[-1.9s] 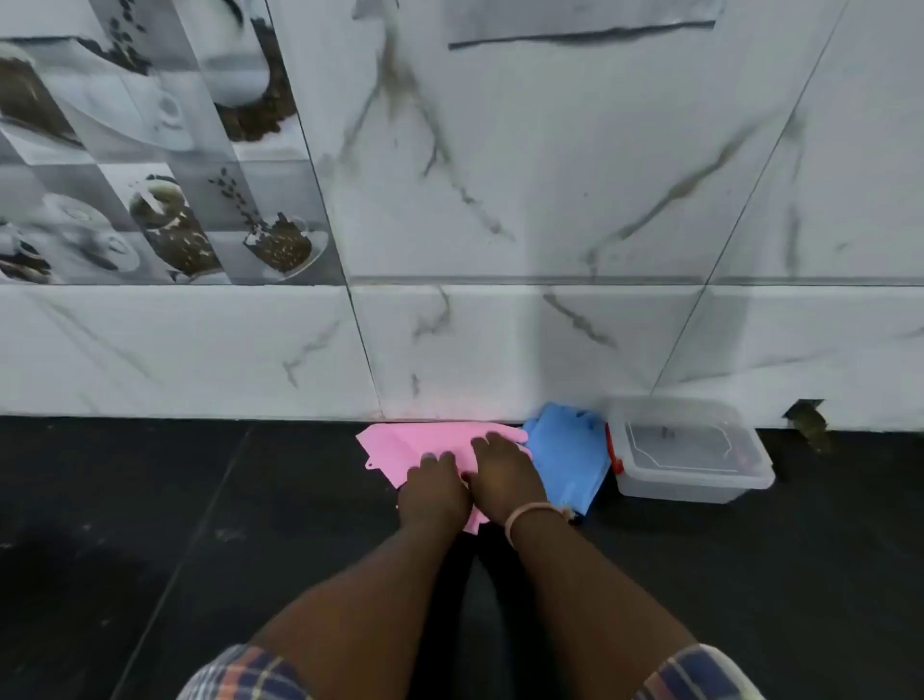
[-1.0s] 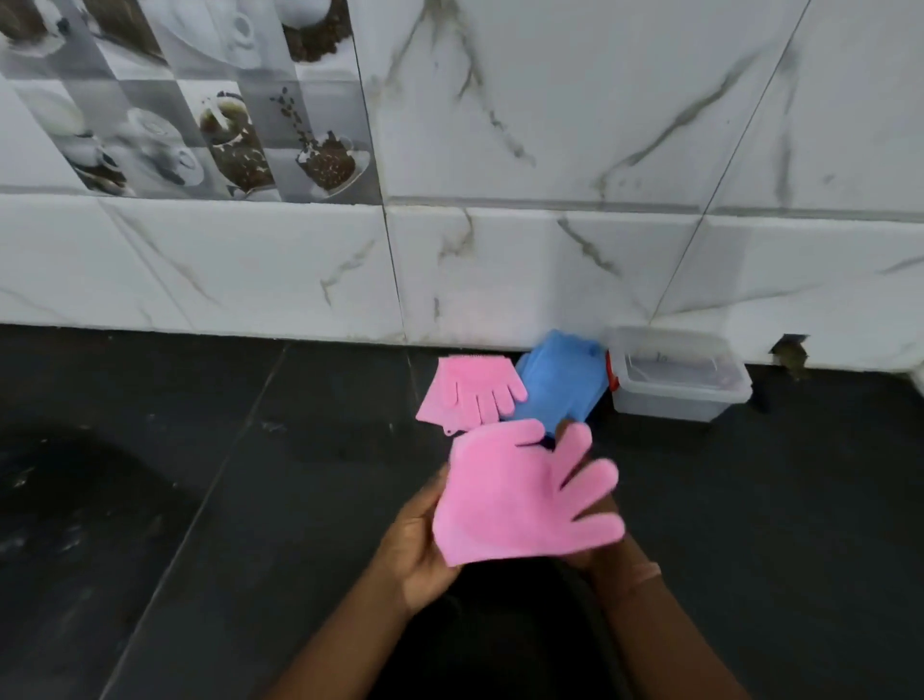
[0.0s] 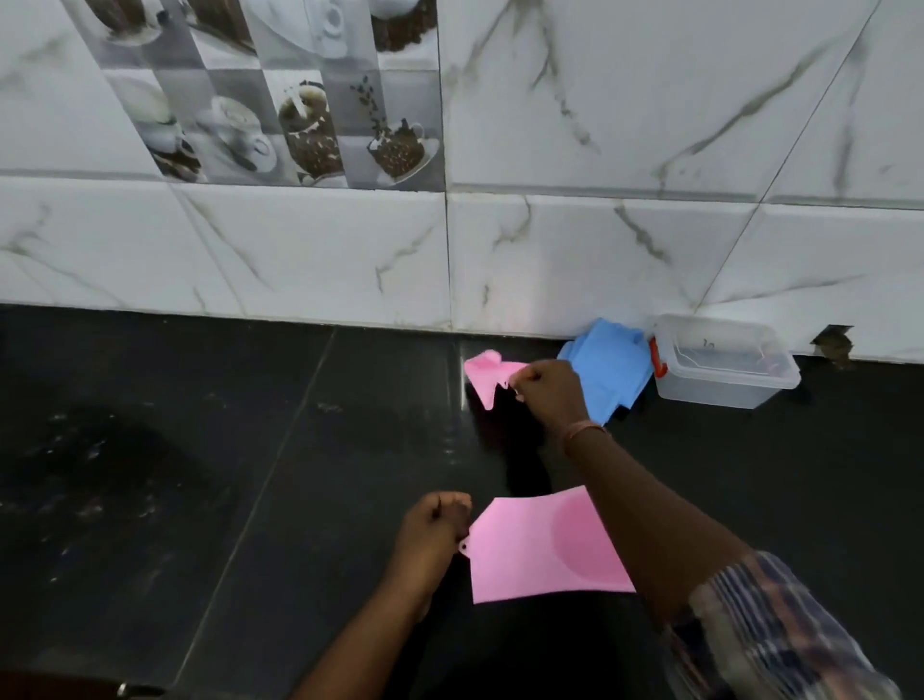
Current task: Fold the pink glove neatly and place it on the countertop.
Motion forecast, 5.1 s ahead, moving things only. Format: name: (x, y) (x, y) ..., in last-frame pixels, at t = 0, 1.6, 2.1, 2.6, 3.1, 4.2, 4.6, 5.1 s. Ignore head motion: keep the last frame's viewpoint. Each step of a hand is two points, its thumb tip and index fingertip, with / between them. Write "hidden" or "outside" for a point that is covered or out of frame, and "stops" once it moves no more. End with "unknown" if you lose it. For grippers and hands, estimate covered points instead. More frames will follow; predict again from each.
pink rubber glove: (546, 546) (560, 522) (551, 536) (549, 539) (549, 630) stops
pink rubber glove: (492, 375) (397, 517) (397, 517) (397, 517) (397, 517) (493, 546) (523, 509) (541, 535)
left hand: (463, 504)/(471, 505) (544, 495)/(552, 497) (518, 453)/(530, 442) (498, 467)/(480, 425) (524, 532)/(517, 484) (476, 467)/(492, 487) (521, 457)/(534, 445) (519, 503)/(534, 501)
right hand: (523, 382)/(516, 393) (589, 533)/(574, 515) (550, 505)/(558, 510) (556, 526)/(568, 527) (542, 510)/(548, 468) (510, 469)/(501, 455) (523, 433)/(505, 424) (576, 485)/(556, 515)

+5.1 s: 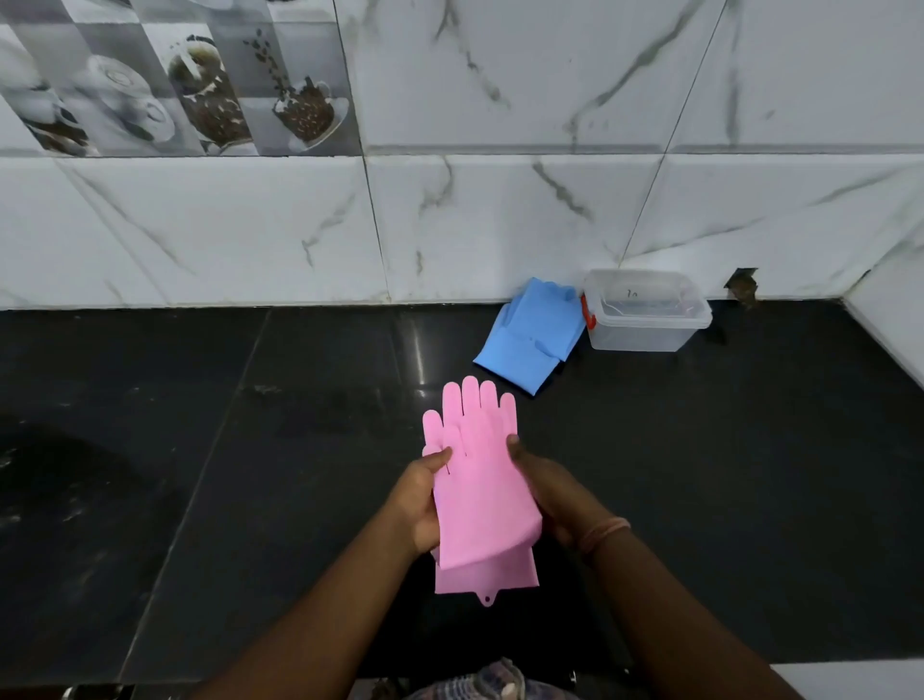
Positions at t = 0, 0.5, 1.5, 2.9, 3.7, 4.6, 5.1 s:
pink rubber glove: (487, 576) (487, 576) (484, 549) (474, 490) stops
pink rubber glove: (481, 483) (478, 486) (475, 465) (475, 484) stops
left hand: (458, 457)/(474, 455) (456, 457)/(463, 453) (452, 418)/(450, 410) (446, 539)/(442, 540) (453, 549)/(434, 542) (451, 485)/(470, 442) (436, 506)/(453, 488)
right hand: (509, 433)/(496, 466) (503, 461)/(503, 459) (501, 422)/(500, 414) (506, 533)/(516, 529) (512, 533)/(540, 524) (485, 473)/(482, 432) (528, 499)/(503, 488)

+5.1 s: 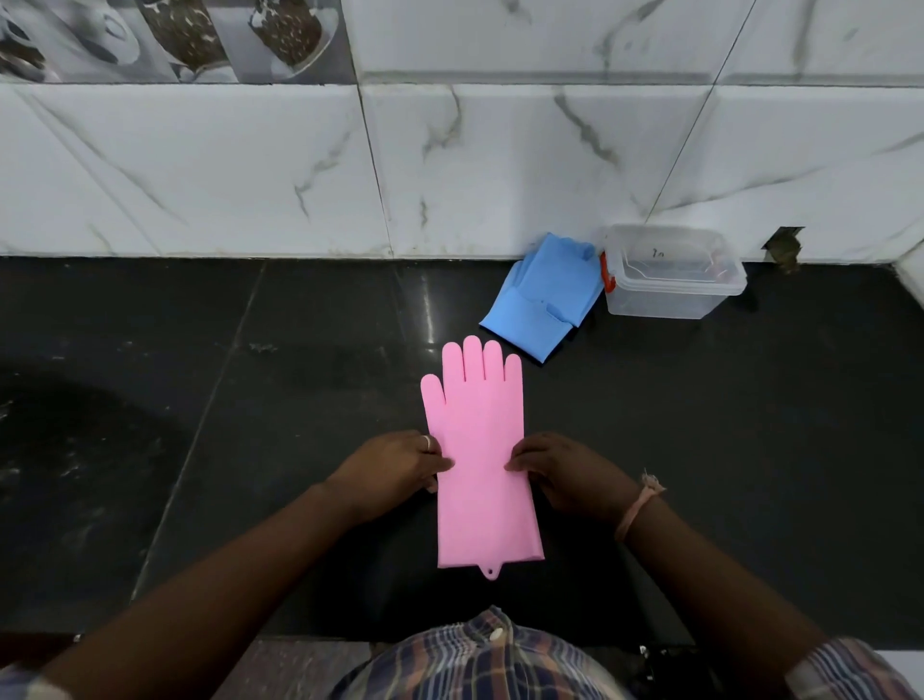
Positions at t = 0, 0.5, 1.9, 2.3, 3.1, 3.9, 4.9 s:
pink rubber glove: (481, 459) (482, 450) (475, 408) (475, 399) (469, 344) (470, 428) (547, 457)
pink rubber glove: (479, 456) (480, 447) (475, 404) (475, 395) (469, 339) (469, 430) (546, 460)
left hand: (434, 475)/(452, 457) (445, 467)/(447, 460) (450, 389)/(438, 400) (438, 371)/(432, 385) (441, 358)/(432, 341) (412, 395)/(421, 396) (539, 435)/(538, 434)
right hand: (530, 472)/(504, 459) (519, 473)/(508, 459) (500, 396)/(515, 388) (505, 371)/(517, 385) (502, 347)/(502, 329) (505, 401)/(527, 405) (581, 448)/(580, 435)

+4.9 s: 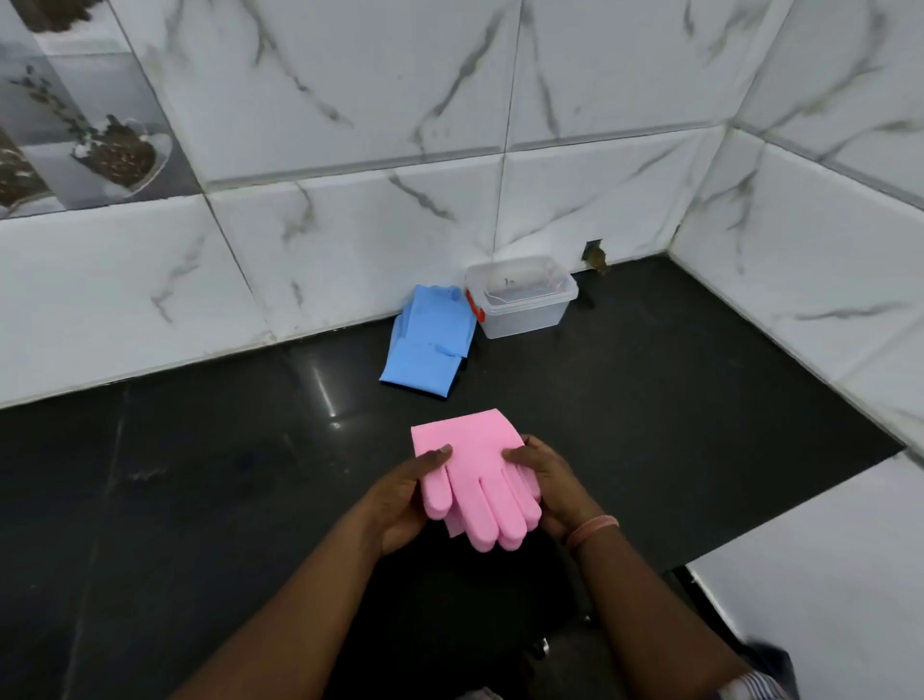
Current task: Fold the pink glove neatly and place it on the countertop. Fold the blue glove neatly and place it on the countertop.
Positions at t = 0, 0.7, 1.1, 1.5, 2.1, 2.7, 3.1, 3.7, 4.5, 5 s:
pink rubber glove: (475, 476) (551, 381) (535, 384) (560, 381) stops
pink rubber glove: (475, 479) (551, 384) (535, 387) (560, 384) stops
blue rubber glove: (429, 341) (429, 341) (429, 341) (440, 328) (387, 317) (337, 398) (370, 485) (347, 461) (327, 457) (327, 457)
blue rubber glove: (436, 328) (436, 328) (436, 328) (440, 320) (413, 304) (413, 330) (413, 349) (413, 349) (401, 345) (433, 420)
left hand: (461, 456)/(461, 458) (536, 375)/(530, 374) (490, 360)/(479, 350) (424, 363)/(432, 372) (365, 332)/(368, 305) (207, 456)/(277, 427) (369, 480)/(368, 470) (353, 480)/(350, 464) (363, 485)/(346, 456) (449, 429)/(425, 390)
right hand: (499, 455)/(496, 446) (581, 371)/(584, 354) (559, 358)/(567, 340) (458, 365)/(459, 345) (435, 297)/(421, 304) (399, 325)/(388, 330) (389, 440)/(384, 420) (378, 459)/(369, 455) (415, 349)/(410, 343) (432, 361)/(419, 366)

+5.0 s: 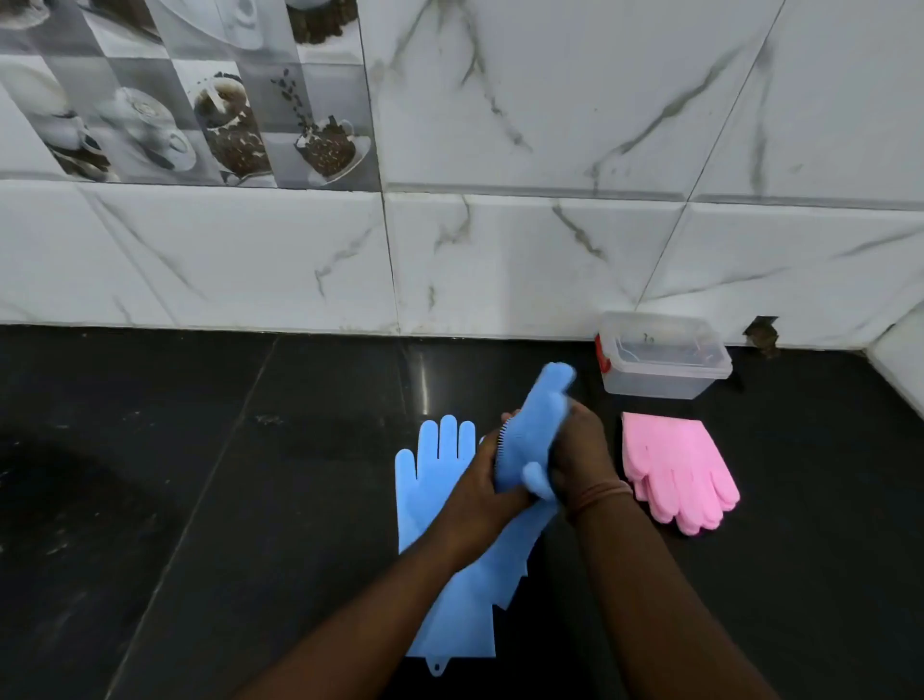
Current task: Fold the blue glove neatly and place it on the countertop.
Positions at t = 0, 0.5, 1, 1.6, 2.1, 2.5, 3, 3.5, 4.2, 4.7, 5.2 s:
blue rubber glove: (436, 520) (436, 520) (436, 520) (408, 497) (418, 489) (401, 518) (379, 593) (373, 638) (382, 622) (400, 558) (396, 547)
blue rubber glove: (528, 469) (484, 547) (462, 541) (447, 534) (443, 531) (442, 532) (440, 537) (437, 538) (441, 541) (442, 534) (439, 530)
left hand: (542, 484)/(528, 435) (471, 449)/(498, 477) (442, 500)/(443, 487) (423, 483)/(420, 468) (418, 478)/(411, 463) (418, 488)/(395, 472) (405, 600)/(392, 593) (388, 600)/(384, 597) (407, 487)/(400, 491) (409, 464)/(400, 470) (404, 462)/(398, 461)
right hand: (544, 406)/(528, 407) (501, 492)/(517, 494) (476, 500)/(483, 496) (474, 482)/(473, 467) (469, 476)/(470, 461) (465, 493)/(486, 488) (475, 575)/(483, 556) (475, 574)/(490, 573) (474, 473)/(491, 470) (479, 461)/(485, 464) (473, 457)/(482, 461)

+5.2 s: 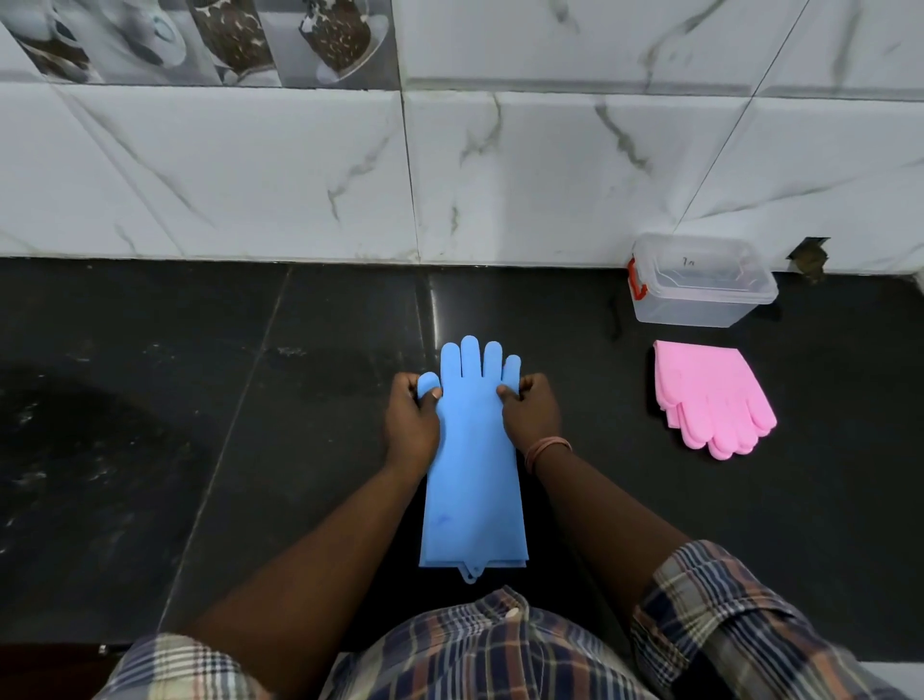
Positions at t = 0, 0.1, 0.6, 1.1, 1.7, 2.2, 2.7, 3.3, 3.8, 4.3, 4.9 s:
blue rubber glove: (474, 459) (473, 459) (472, 458) (468, 461) (468, 459) (469, 460) (470, 461) (470, 402) (470, 403) (469, 404) (502, 383)
blue rubber glove: (472, 456) (472, 456) (470, 455) (468, 458) (469, 456) (469, 457) (470, 458) (470, 399) (470, 400) (469, 401) (502, 386)
left hand: (433, 391)/(427, 390) (434, 393)/(418, 392) (447, 475)/(419, 464) (435, 501)/(426, 496) (424, 524)/(417, 500) (428, 464)/(445, 452) (431, 495)/(443, 478) (425, 416)/(424, 434) (445, 398)/(429, 407) (442, 389)/(419, 374) (474, 391)/(472, 385)
right hand: (503, 386)/(513, 390) (501, 385)/(512, 389) (496, 462)/(517, 455) (496, 503)/(510, 503) (489, 525)/(523, 506) (512, 477)/(493, 449) (523, 491)/(504, 478) (509, 410)/(520, 434) (494, 393)/(516, 418) (493, 385)/(514, 382) (536, 395)/(530, 389)

